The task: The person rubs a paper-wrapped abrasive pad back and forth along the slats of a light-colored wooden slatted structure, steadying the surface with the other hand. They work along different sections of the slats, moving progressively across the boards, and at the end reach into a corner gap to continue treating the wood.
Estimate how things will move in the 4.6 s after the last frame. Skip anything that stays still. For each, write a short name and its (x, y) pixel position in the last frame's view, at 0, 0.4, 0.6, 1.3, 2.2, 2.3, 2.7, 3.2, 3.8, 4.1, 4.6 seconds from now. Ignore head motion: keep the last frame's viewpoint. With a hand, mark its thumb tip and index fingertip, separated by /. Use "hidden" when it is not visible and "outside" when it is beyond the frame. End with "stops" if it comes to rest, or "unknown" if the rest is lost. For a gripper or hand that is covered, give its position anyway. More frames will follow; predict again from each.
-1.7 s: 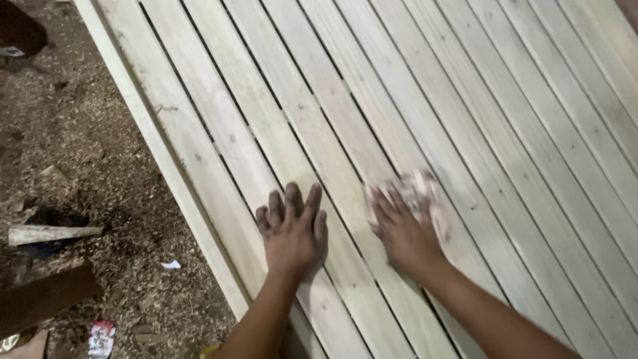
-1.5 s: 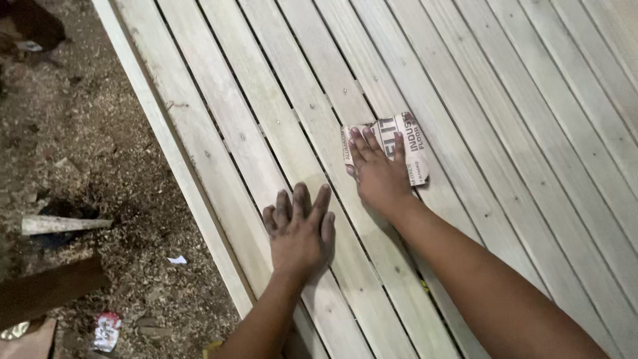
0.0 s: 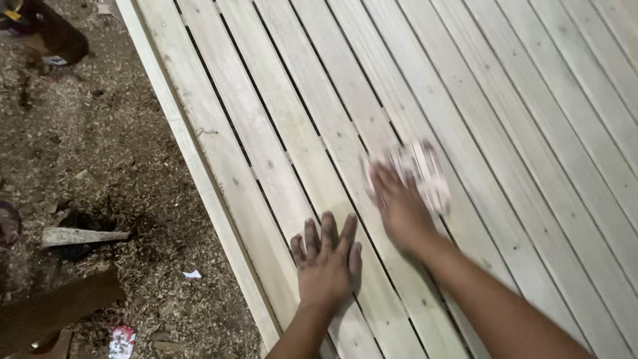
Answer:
printed sandpaper sheet: (409, 179) (404, 182) (385, 137) (393, 207) (352, 270) (342, 252) (343, 273) (341, 269) (316, 206) (341, 250) (330, 238)
left hand: (357, 248)/(352, 212) (355, 244)/(328, 209) (355, 241)/(328, 206) (353, 239)/(328, 204) (376, 290)/(388, 243) (382, 261)/(378, 229) (383, 276)/(377, 237) (383, 280)/(375, 243) (351, 217)/(346, 180) (370, 260)/(370, 219) (369, 263)/(366, 219)
right hand: (375, 196)/(372, 168) (374, 207)/(370, 177) (351, 152)/(348, 127) (364, 234)/(361, 206) (411, 234)/(425, 208) (411, 235)/(426, 209) (410, 236)/(426, 209) (411, 235)/(429, 208) (408, 238)/(426, 209) (394, 216)/(405, 185) (380, 186)/(385, 155)

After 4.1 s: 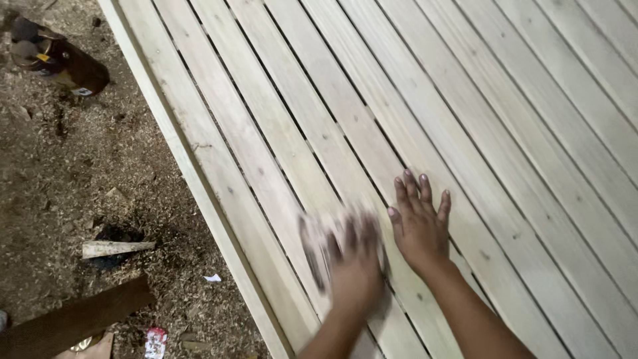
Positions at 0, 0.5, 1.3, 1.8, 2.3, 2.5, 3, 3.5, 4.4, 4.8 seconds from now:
printed sandpaper sheet: (341, 247) (330, 235) (256, 117) (320, 171) (303, 142) (265, 72) (271, 86) (279, 103) (263, 76) (261, 79)
left hand: (370, 255)/(367, 215) (368, 258)/(365, 215) (296, 131)/(290, 102) (350, 188)/(353, 157) (344, 157)/(341, 121) (302, 86)/(294, 53) (311, 92)/(292, 59) (317, 112)/(304, 83) (302, 79)/(287, 53) (292, 68)/(284, 42)
right hand: (392, 211)/(401, 180) (376, 182)/(378, 152) (372, 176)/(374, 148) (375, 178)/(381, 150) (355, 110)/(361, 84) (347, 94)/(349, 69) (346, 91)/(345, 71) (346, 93)/(345, 73) (313, 55)/(313, 30) (314, 55)/(313, 30)

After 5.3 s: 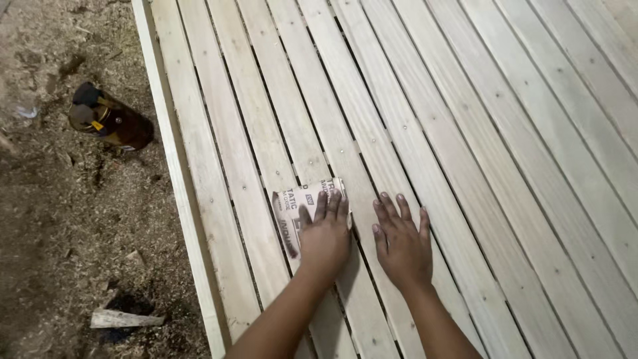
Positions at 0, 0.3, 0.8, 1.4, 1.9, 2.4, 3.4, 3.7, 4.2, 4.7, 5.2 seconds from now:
printed sandpaper sheet: (310, 219) (298, 176) (299, 184) (344, 310) (350, 324) (296, 185) (283, 228) (318, 339) (300, 281) (285, 239) (286, 237)
left hand: (344, 225)/(342, 193) (341, 182)/(328, 156) (343, 188)/(330, 178) (388, 317)/(373, 282) (395, 347)/(380, 307) (340, 187)/(329, 179) (322, 237)/(316, 232) (360, 344)/(347, 312) (339, 289)/(330, 249) (324, 241)/(315, 210) (328, 242)/(314, 205)
right hand: (377, 226)/(378, 200) (376, 228)/(376, 203) (381, 233)/(377, 208) (405, 294)/(397, 271) (400, 278)/(395, 254) (386, 253)/(380, 231) (374, 282)/(377, 253) (361, 262)/(362, 231) (351, 244)/(353, 214) stops

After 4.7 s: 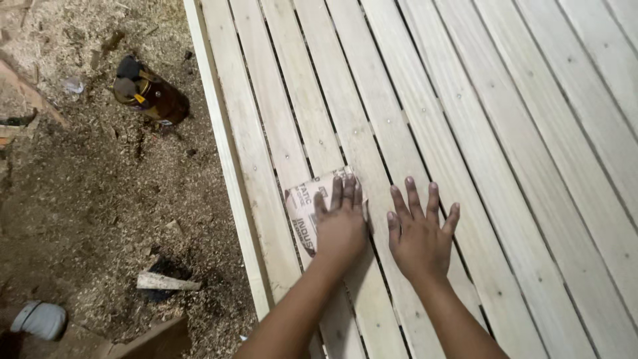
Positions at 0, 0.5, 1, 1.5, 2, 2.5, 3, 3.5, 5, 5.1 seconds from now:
printed sandpaper sheet: (324, 209) (325, 207) (326, 212) (357, 294) (356, 287) (338, 229) (354, 356) (319, 264) (309, 256) (317, 300)
left hand: (364, 213)/(354, 181) (368, 214)/(354, 176) (366, 217)/(359, 184) (404, 304)/(391, 260) (397, 299)/(385, 259) (379, 233)/(370, 203) outside/(394, 346) (360, 275)/(348, 266) (345, 264)/(335, 231) (363, 310)/(356, 264)
right hand: (391, 215)/(394, 185) (390, 217)/(395, 187) (392, 216)/(397, 187) (419, 290)/(425, 257) (433, 328)/(440, 294) (438, 338)/(447, 303) (437, 332)/(449, 299) (403, 320)/(415, 285) (379, 269)/(382, 239) (376, 262)/(379, 232)

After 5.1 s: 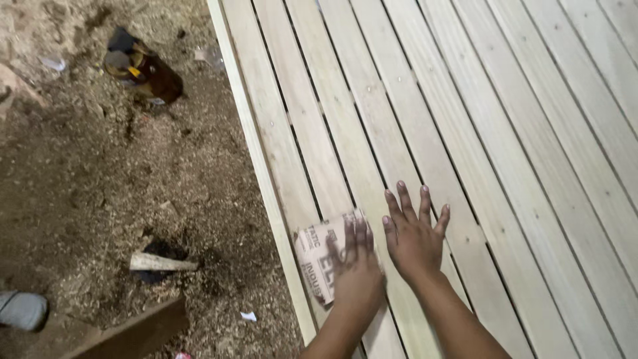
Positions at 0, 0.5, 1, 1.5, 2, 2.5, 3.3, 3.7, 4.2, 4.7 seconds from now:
printed sandpaper sheet: (332, 254) (307, 172) (308, 176) (304, 171) (317, 193) (328, 179) (320, 189) (287, 219) (323, 321) (318, 284)
left hand: (376, 261)/(368, 219) (339, 168)/(334, 137) (341, 176)/(338, 144) (341, 171)/(336, 143) (337, 208)/(349, 169) (359, 193)/(361, 163) (350, 172)/(355, 145) (322, 218)/(319, 190) (349, 326)/(351, 283) (349, 280)/(343, 247)
right hand: (386, 218)/(388, 190) (381, 192)/(379, 168) (381, 194)/(379, 171) (379, 197)/(377, 174) (387, 193)/(387, 173) (406, 233)/(400, 211) (415, 272)/(406, 255) (384, 276)/(387, 248) (373, 275)/(374, 244) (366, 260)/(358, 232)

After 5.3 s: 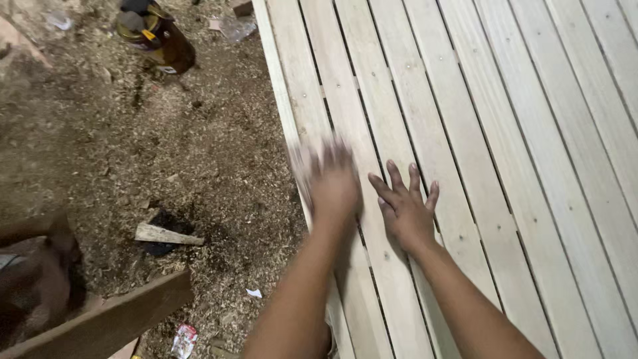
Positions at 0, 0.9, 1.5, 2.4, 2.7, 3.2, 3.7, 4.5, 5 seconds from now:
printed sandpaper sheet: (321, 175) (312, 165) (298, 116) (301, 135) (330, 252) (318, 183) (428, 322) (370, 206) (364, 190)
left hand: (349, 174)/(343, 147) (329, 170)/(327, 134) (321, 133)/(310, 116) (325, 142)/(315, 118) (350, 240)/(338, 213) (338, 195)/(329, 169) (422, 310)/(418, 295) (310, 166)/(297, 147) (311, 160)/(300, 141)
right hand: (382, 202)/(371, 176) (376, 166)/(372, 145) (376, 166)/(371, 145) (378, 164)/(373, 143) (378, 162)/(374, 141) (389, 192)/(389, 166) (471, 311)/(411, 250) (335, 233)/(331, 205) (336, 212)/(332, 188)

